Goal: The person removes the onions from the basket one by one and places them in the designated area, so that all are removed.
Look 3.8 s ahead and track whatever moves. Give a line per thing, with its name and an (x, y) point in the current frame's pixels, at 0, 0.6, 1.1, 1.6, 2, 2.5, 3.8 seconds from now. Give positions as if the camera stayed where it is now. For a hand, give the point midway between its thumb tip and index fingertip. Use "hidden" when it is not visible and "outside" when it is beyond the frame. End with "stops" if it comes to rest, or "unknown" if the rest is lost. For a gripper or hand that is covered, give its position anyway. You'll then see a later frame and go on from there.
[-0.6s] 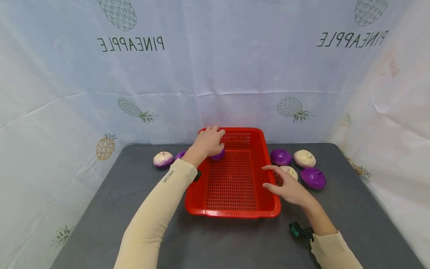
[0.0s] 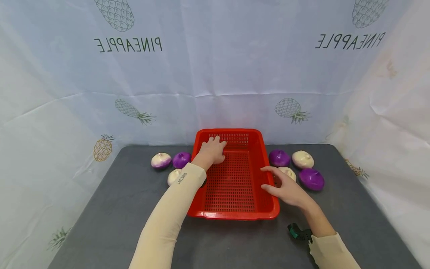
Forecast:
purple onion: hidden hidden (218, 154) (218, 152) (216, 151) (210, 152) (163, 166)
left hand: (225, 149) (223, 153) (226, 154) (226, 153) (223, 154) (215, 153) (165, 168)

